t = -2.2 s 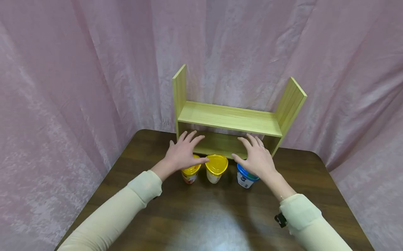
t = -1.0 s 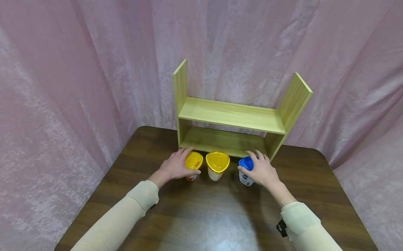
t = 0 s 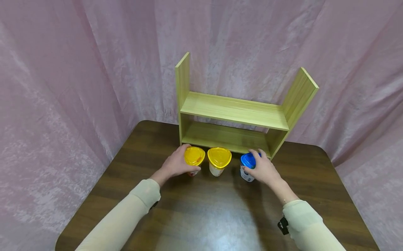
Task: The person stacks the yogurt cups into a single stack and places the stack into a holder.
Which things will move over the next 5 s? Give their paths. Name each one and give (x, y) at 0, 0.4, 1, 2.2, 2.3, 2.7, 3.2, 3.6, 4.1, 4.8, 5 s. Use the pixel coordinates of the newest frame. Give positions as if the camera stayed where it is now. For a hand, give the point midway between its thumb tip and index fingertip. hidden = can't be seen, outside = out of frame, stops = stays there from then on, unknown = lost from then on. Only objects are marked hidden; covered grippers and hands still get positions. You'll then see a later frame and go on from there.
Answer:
blue-lidded yogurt cup: (249, 167) (251, 165) (253, 161) (233, 149) (231, 148) (220, 146) (210, 147) (204, 145) (198, 145) (192, 144) (191, 144)
right hand: (244, 158) (248, 156) (250, 151) (230, 138) (227, 137) (215, 136) (206, 136) (199, 136) (194, 135) (187, 133) (186, 133)

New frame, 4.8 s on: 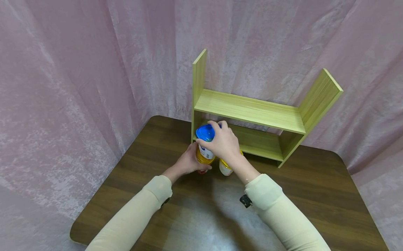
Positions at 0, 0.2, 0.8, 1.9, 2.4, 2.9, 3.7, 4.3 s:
right hand: (201, 131) (200, 130) (197, 130) (198, 129) (198, 129) (199, 129) (200, 130) (209, 123)

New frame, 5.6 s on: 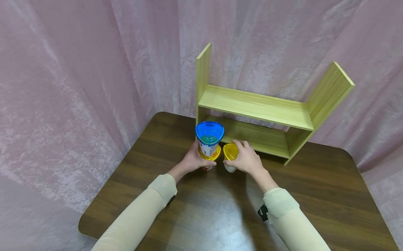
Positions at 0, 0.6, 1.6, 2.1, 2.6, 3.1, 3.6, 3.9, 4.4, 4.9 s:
yellow-lidded yogurt cup with peach label: (231, 157) (233, 157) (238, 151) (241, 147) (243, 142) (244, 139) (243, 133) (243, 128) (241, 118) (235, 112)
right hand: (226, 150) (228, 151) (236, 144) (238, 138) (241, 131) (244, 126) (245, 119) (245, 114) (243, 103) (237, 97)

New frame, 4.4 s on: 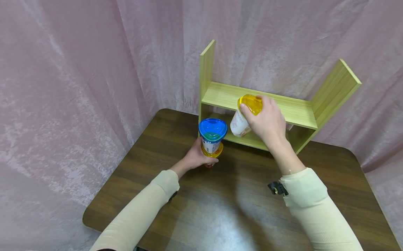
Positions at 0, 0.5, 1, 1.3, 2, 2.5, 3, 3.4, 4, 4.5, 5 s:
yellow-lidded yogurt cup with peach label: (244, 116) (239, 110) (228, 110) (222, 110) (213, 111) stops
right hand: (247, 101) (241, 94) (227, 94) (219, 95) (208, 96) (207, 98) (208, 96) (215, 91) (250, 105) (262, 112) (269, 116)

